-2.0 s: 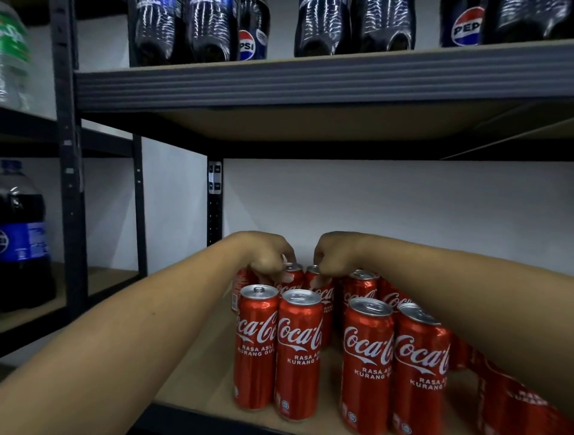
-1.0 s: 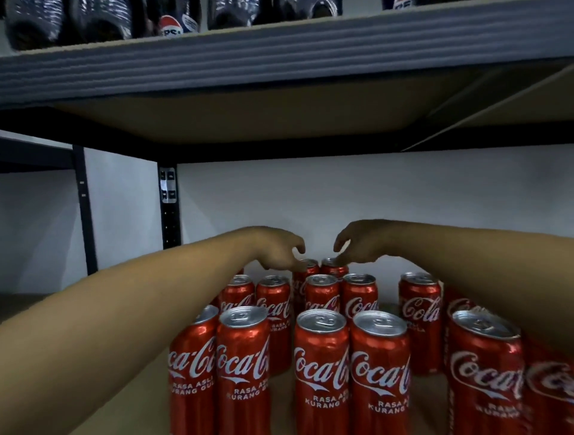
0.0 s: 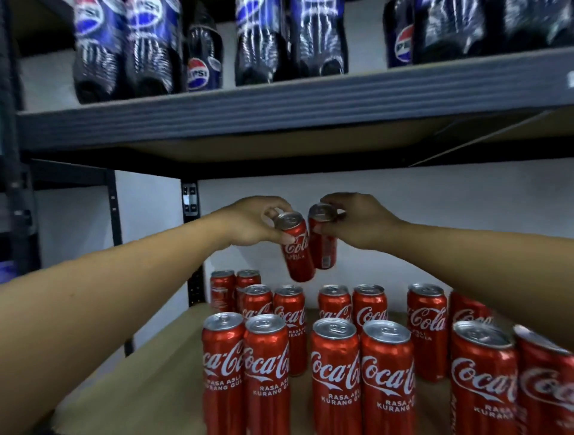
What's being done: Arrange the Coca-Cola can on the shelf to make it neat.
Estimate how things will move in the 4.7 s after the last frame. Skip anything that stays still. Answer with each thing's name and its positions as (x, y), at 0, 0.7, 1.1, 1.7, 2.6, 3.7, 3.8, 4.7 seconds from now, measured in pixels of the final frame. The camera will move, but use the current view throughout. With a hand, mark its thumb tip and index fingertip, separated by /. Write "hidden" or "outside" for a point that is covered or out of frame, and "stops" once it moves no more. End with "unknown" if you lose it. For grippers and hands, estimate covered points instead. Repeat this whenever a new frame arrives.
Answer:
red Coca-Cola can: (296, 248) (93, 329) (84, 378) (88, 375) (92, 375) (101, 372) (103, 371) (104, 369)
red Coca-Cola can: (323, 236) (131, 323) (127, 378) (131, 370) (137, 372) (148, 371) (149, 370) (152, 367)
left hand: (295, 240)/(294, 214) (95, 303)/(120, 273) (83, 348)/(115, 315) (93, 397)/(88, 354) (91, 400)/(86, 354) (103, 408)/(89, 360) (107, 408)/(90, 361) (95, 409)/(86, 364)
right hand: (317, 227)/(318, 209) (121, 281)/(146, 270) (134, 334)/(142, 305) (92, 417)/(159, 352) (122, 397)/(164, 366) (128, 407)/(166, 360) (130, 407)/(166, 361) (132, 405)/(171, 364)

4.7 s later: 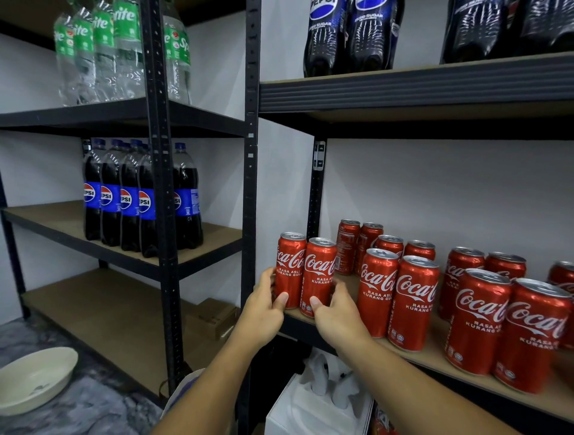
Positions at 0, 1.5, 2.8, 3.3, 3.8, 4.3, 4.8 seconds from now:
red Coca-Cola can: (347, 247) (347, 247) (347, 245) (337, 243) (320, 238) stops
red Coca-Cola can: (369, 241) (369, 241) (367, 243) (361, 249) (345, 255) (342, 257) (341, 257)
left hand: (288, 291)/(277, 264) (379, 314)/(373, 305) (357, 231)/(355, 210) (336, 228)/(346, 217) (330, 239)/(331, 224) (319, 240)/(329, 224) (313, 238)/(330, 223)
right hand: (309, 296)/(327, 278) (478, 339)/(463, 278) (370, 229)/(367, 220) (357, 229)/(365, 227) (346, 241)/(344, 224) (336, 240)/(341, 229) (335, 239)/(341, 227)

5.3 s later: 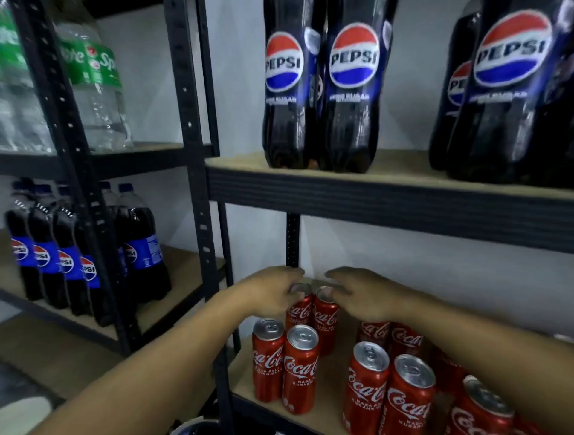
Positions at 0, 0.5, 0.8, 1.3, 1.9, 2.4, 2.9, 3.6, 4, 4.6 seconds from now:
red Coca-Cola can: (326, 320) (326, 320) (326, 320) (326, 320) (326, 320) (326, 320) (326, 320) (321, 308) (325, 315) (316, 312)
left hand: (304, 293)/(302, 280) (297, 302)/(304, 280) (283, 306)/(293, 274) (240, 338)/(256, 297) (265, 392)/(259, 340) (270, 391)/(259, 358) (271, 392)/(260, 352) (298, 296)/(301, 274) (307, 299)/(301, 285) (296, 296)/(290, 292)
right hand: (322, 287)/(323, 282) (354, 300)/(350, 264) (369, 311)/(374, 273) (311, 351)/(327, 312) (281, 386)/(306, 352) (290, 397)/(311, 363) (281, 391)/(310, 367) (314, 300)/(320, 298) (314, 298)/(324, 289) (307, 297)/(315, 296)

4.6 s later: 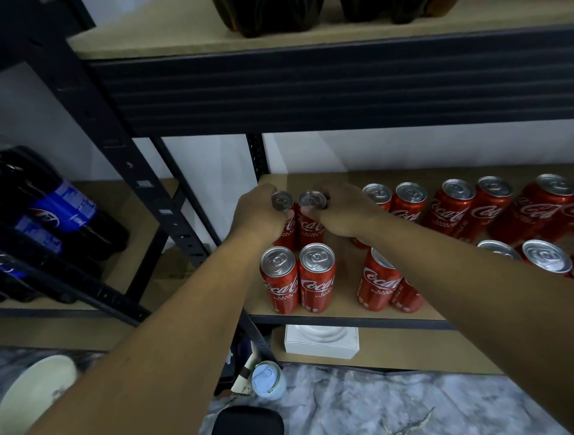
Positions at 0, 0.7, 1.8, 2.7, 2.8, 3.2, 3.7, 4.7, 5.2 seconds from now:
red Coca-Cola can: (376, 199) (376, 199) (376, 199) (376, 199) (376, 199) (376, 199) (376, 199) (372, 214) (367, 216)
red Coca-Cola can: (408, 203) (408, 203) (408, 203) (408, 203) (408, 203) (408, 203) (408, 203) (404, 214) (399, 217)
red Coca-Cola can: (410, 294) (410, 294) (410, 294) (423, 279) (422, 279) (419, 278) (418, 278) (413, 277) (413, 277)
left hand: (289, 210)/(281, 206) (294, 286)/(289, 246) (405, 276)/(395, 221) (390, 274)/(395, 231) (398, 272)/(397, 238) (405, 261)/(396, 241) (414, 270)/(393, 231) (380, 212)/(370, 190) (375, 214)/(368, 195)
right hand: (303, 209)/(310, 203) (310, 283)/(303, 240) (441, 286)/(448, 235) (428, 271)/(428, 230) (429, 271)/(425, 231) (428, 273)/(423, 231) (429, 267)/(428, 223) (406, 210)/(403, 185) (395, 214)/(395, 188)

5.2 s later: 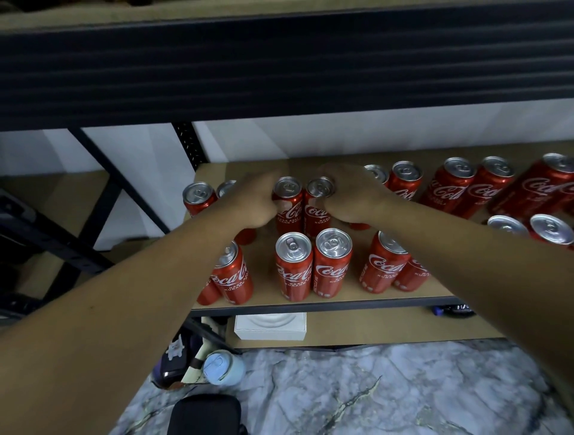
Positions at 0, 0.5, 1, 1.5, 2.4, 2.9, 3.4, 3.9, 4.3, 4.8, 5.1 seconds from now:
red Coca-Cola can: (384, 262) (384, 262) (384, 262) (384, 262) (404, 265) (395, 262) (388, 261) stops
red Coca-Cola can: (413, 273) (413, 273) (413, 273) (413, 273) (445, 262) (436, 261) (427, 260) stops
red Coca-Cola can: (404, 180) (404, 180) (404, 180) (404, 180) (404, 180) (404, 180) (401, 194) (396, 196) (403, 199) (404, 191) (404, 191)
left hand: (291, 203)/(287, 183) (310, 277)/(306, 233) (298, 270)/(301, 222) (395, 261)/(396, 208) (417, 262)/(412, 218) (415, 260)/(410, 213) (395, 197)/(376, 159) (382, 195)/(370, 170) (389, 196)/(380, 161) (412, 261)/(407, 228) (425, 261)/(412, 209)
right hand: (311, 202)/(314, 176) (316, 264)/(313, 225) (316, 262)/(314, 220) (440, 264)/(447, 221) (445, 262)/(442, 224) (442, 260)/(441, 215) (417, 185)/(420, 155) (404, 189)/(403, 167) (417, 187)/(418, 159) (428, 255)/(425, 236) (434, 257)/(432, 216)

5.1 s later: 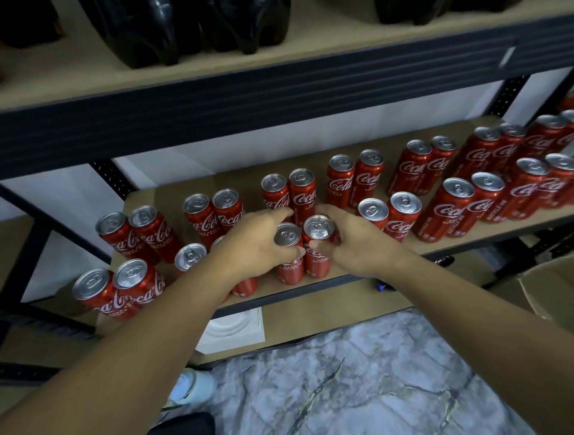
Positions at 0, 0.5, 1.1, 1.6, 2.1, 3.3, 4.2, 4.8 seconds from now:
red Coca-Cola can: (289, 254) (285, 240) stops
red Coca-Cola can: (318, 246) (326, 245) (337, 243) stops
red Coca-Cola can: (372, 214) (372, 214) (379, 227) (376, 230) (370, 231) (370, 231) (381, 229) (398, 207)
red Coca-Cola can: (401, 215) (401, 215) (411, 216) (406, 219) (400, 225) (400, 225) (409, 222) (437, 214)
red Coca-Cola can: (339, 181) (339, 181) (339, 181) (339, 181) (339, 181) (351, 184) (367, 176) (367, 176)
red Coca-Cola can: (367, 176) (367, 176) (367, 176) (367, 176) (367, 176) (373, 179) (389, 174) (389, 174)
left hand: (304, 247)/(294, 205) (378, 225)/(378, 188) (394, 226)/(379, 197) (390, 230)/(379, 193) (391, 206)/(379, 172) (356, 179)/(347, 151) (395, 229)/(383, 208) (463, 220)/(456, 184)
right hand: (311, 242)/(310, 208) (415, 229)/(411, 199) (413, 226)/(398, 192) (406, 218)/(400, 191) (415, 189)/(404, 169) (375, 174)/(369, 153) (402, 215)/(395, 193) (478, 215)/(466, 193)

